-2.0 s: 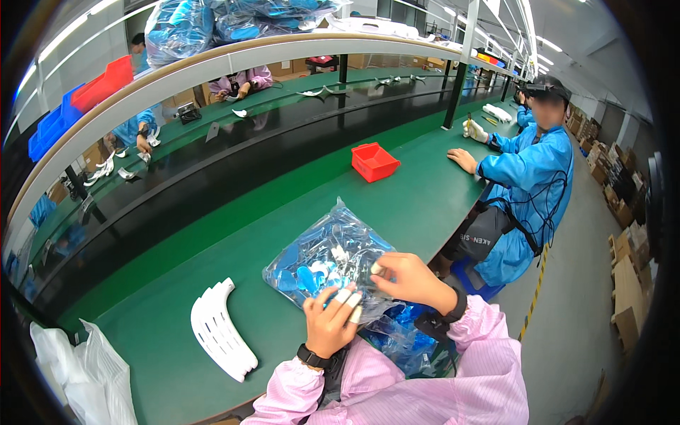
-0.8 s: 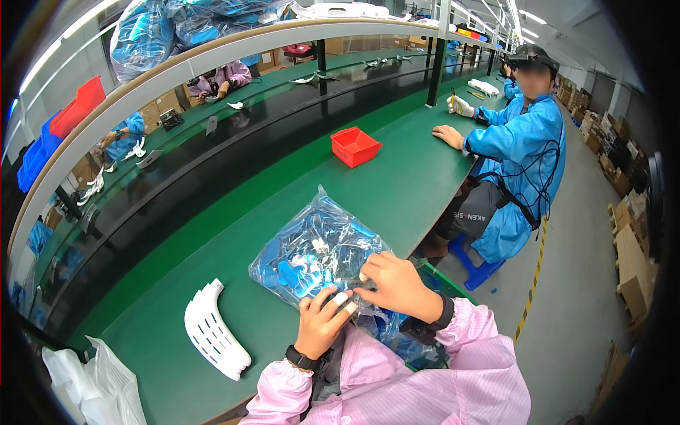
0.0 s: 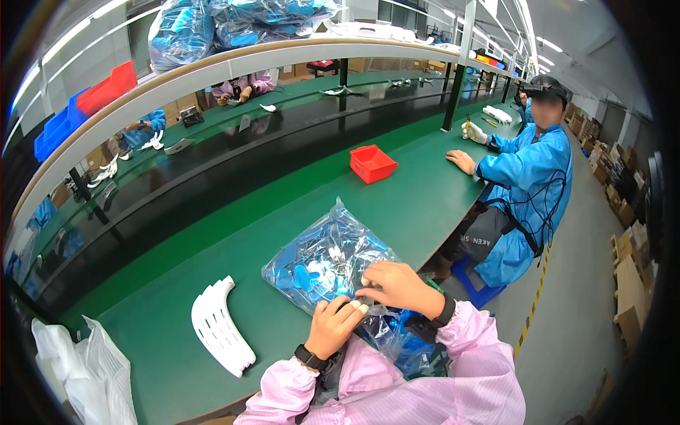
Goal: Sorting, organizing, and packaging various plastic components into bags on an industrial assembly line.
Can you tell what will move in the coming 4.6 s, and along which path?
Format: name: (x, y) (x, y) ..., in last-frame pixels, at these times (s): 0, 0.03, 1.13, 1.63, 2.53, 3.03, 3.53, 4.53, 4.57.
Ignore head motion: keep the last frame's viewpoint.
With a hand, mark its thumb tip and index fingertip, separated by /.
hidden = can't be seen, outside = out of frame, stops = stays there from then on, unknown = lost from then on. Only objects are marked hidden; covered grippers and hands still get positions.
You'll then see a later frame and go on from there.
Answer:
left hand: (358, 316)/(363, 308) (358, 316)/(363, 309) (358, 304)/(348, 292) (359, 303)/(350, 291) (352, 292)/(341, 279) (346, 292)/(335, 279) (385, 327)/(387, 310) (362, 317)/(365, 306) (360, 316)/(363, 305)
right hand: (362, 290)/(373, 281) (363, 289)/(373, 281) (357, 275)/(369, 270) (345, 273)/(362, 265) (347, 243)/(360, 250) (414, 332)/(414, 344) (395, 332)/(391, 344) (368, 322)/(370, 325) (367, 321)/(369, 324)

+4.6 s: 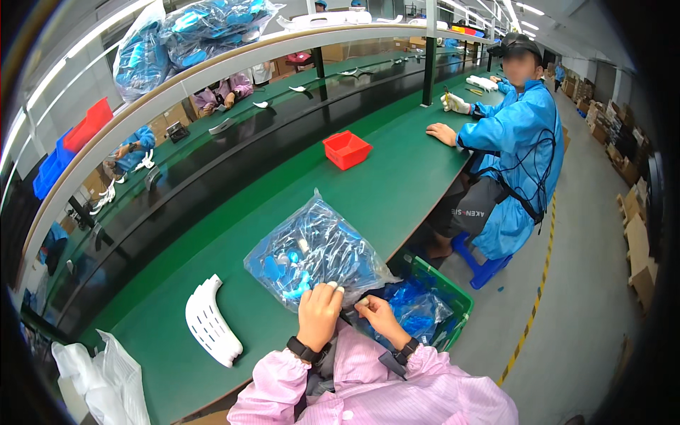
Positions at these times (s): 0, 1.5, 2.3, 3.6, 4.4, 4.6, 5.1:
clear plastic bag of blue parts: (316, 254) (311, 257) (335, 215) (339, 208) stops
small white oval plastic piece: hidden hidden hidden hidden hidden (388, 304) (371, 284)
left hand: (339, 302)/(340, 290) (305, 289)/(298, 272) (310, 233)/(297, 211) (323, 293)/(316, 275) (289, 247)/(287, 240) (287, 260)/(287, 253) (274, 277)/(269, 264)
right hand: (355, 306)/(358, 309) (343, 319)/(343, 308) (383, 253)/(391, 230) (379, 317)/(379, 315) (376, 316)/(376, 314) (383, 306)/(385, 303) (376, 279)/(375, 272)

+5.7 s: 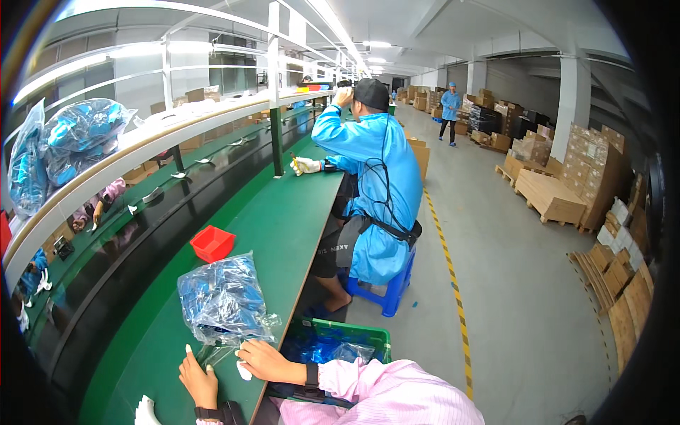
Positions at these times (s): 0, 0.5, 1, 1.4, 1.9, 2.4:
left hand: (209, 369)/(187, 348) (196, 337)/(187, 329) (211, 327)/(187, 322) (187, 331)/(177, 327) (203, 358)/(188, 355) (198, 340)/(201, 336)
right hand: (242, 364)/(240, 355) (255, 332)/(256, 326) (247, 312)/(250, 290) (250, 301)/(255, 296) (220, 349)/(210, 336) (204, 333)/(201, 329)

